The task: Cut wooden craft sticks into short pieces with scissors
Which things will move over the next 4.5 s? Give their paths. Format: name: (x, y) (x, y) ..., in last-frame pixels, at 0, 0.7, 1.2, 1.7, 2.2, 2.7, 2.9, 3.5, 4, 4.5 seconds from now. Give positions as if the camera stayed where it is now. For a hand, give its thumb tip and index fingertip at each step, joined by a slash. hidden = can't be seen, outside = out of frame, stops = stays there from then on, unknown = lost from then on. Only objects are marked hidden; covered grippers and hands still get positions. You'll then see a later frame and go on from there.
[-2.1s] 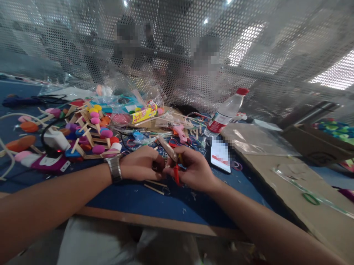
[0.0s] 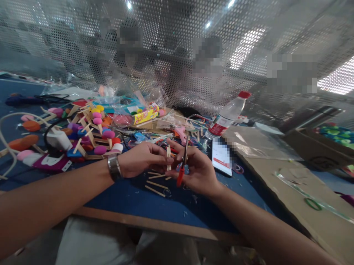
red-handled scissors: (184, 159) (184, 160) (181, 162) (188, 153) (189, 153) (195, 152) (194, 149) (190, 146) (194, 142) (201, 140)
wooden craft stick: (169, 157) (168, 158) (168, 159) (170, 162) (170, 164) (169, 169) (172, 162) (169, 154) (171, 152) (171, 147)
left hand: (179, 163)/(171, 164) (179, 163)/(170, 162) (177, 164)/(169, 163) (173, 174)/(167, 174) (175, 175)/(169, 175) (180, 167)/(171, 176) (178, 163)/(168, 170) (170, 154)/(171, 157) (171, 151)/(171, 153) (170, 145)/(172, 147)
right hand: (166, 178)/(178, 162) (167, 177)/(179, 162) (167, 177)/(178, 164) (170, 167)/(182, 155) (170, 169)/(182, 158) (177, 170)/(187, 157) (177, 166)/(186, 154) (171, 158)/(184, 147) (174, 154)/(187, 143) (179, 151)/(193, 141)

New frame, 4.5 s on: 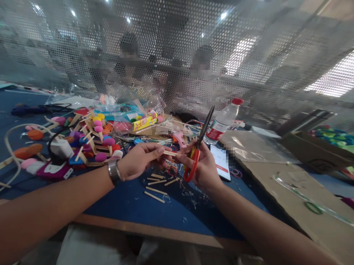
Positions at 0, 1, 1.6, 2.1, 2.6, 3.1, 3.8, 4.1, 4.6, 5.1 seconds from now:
red-handled scissors: (198, 146) (199, 145) (200, 145) (199, 146) (184, 155) (181, 157) (186, 154) (183, 154) stops
wooden craft stick: (170, 153) (172, 152) (173, 154) (169, 155) (165, 168) (164, 172) (166, 158) (168, 157) stops
left hand: (168, 151)/(171, 153) (170, 153)/(167, 154) (171, 156)/(169, 154) (163, 154)/(167, 155) (168, 171)/(167, 177) (169, 179)/(167, 181) (174, 165)/(171, 166) (176, 167)/(174, 165) (177, 163)/(175, 165) (178, 163)/(175, 165)
right hand: (177, 157)/(190, 147) (178, 154)/(192, 146) (180, 154)/(193, 147) (177, 158)/(192, 149) (168, 170)/(180, 157) (166, 173)/(180, 159) (168, 170)/(184, 156) (165, 171)/(180, 157) (165, 168)/(179, 157) (167, 163)/(175, 153)

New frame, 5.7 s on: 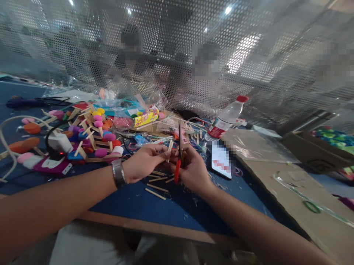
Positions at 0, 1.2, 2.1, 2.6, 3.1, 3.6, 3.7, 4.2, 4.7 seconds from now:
red-handled scissors: (179, 154) (186, 158) hidden hidden (186, 163) (187, 163) (187, 164) (186, 164) (191, 154)
wooden craft stick: (170, 148) (169, 149) (167, 155) (166, 157) (168, 153) (169, 153) (169, 153) (168, 155) (166, 153)
left hand: (179, 153)/(175, 159) (173, 156)/(169, 164) (174, 164)/(168, 169) (174, 163)/(168, 169) (173, 158)/(169, 166) (172, 158)/(169, 166) (172, 157)/(169, 166) (171, 157)/(170, 167) (162, 180)/(164, 183)
right hand: (163, 166)/(176, 156) (185, 169)/(170, 160) unknown

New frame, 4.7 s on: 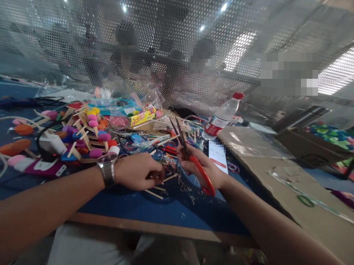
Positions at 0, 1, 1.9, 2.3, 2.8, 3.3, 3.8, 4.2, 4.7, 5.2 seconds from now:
red-handled scissors: (188, 153) (178, 161) stops
left hand: (158, 180)/(161, 183) (159, 150)/(159, 152) (162, 149)/(164, 150) (162, 150)/(160, 153) (162, 150)/(162, 153) (162, 151)/(162, 156) (163, 152)/(166, 155) (164, 152)/(167, 155) (163, 152)/(172, 154) (165, 153)/(169, 157)
right hand: (179, 164)/(180, 158) (175, 167)/(174, 161) (177, 168)/(174, 162) (179, 169)/(173, 163) (176, 169)/(177, 164) (179, 170)/(176, 164) (179, 171)/(173, 165) (176, 170)/(173, 165) (178, 171)/(176, 164) (178, 171)/(169, 163)

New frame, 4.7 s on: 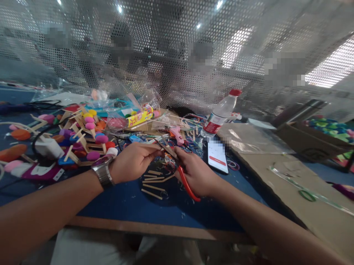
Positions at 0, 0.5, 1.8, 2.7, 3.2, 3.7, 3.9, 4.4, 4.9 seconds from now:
left hand: (161, 152)/(170, 154) (162, 153)/(167, 157) (159, 153)/(162, 160) (158, 145)/(156, 157) (157, 147)/(156, 159) (160, 149)/(159, 165) (160, 151)/(160, 166) (162, 153)/(154, 171) (160, 153)/(149, 167)
right hand: (177, 170)/(174, 164) (177, 171)/(168, 163) (177, 172)/(168, 164) (166, 171)/(166, 151) (171, 169)/(161, 153) (184, 169)/(164, 159) (182, 174)/(165, 161) (182, 174)/(164, 161) unknown

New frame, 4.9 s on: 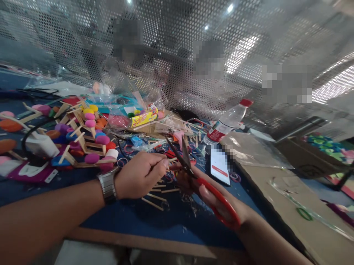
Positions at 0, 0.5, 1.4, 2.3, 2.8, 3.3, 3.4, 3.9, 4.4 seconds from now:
red-handled scissors: (188, 176) (189, 177) (187, 179) (186, 177) (184, 176) (187, 177) (186, 178) (187, 187) (187, 186)
wooden craft stick: (172, 160) (172, 158) (174, 161) (174, 161) (172, 159) (172, 160) (172, 161) (171, 168) (173, 174)
left hand: (167, 161)/(154, 175) (167, 160)/(155, 177) (170, 164)/(156, 180) (172, 164)/(162, 180) (171, 161)/(159, 178) (174, 163)/(166, 177) (174, 164)/(171, 174) (175, 171)/(170, 186) (177, 176)/(174, 190)

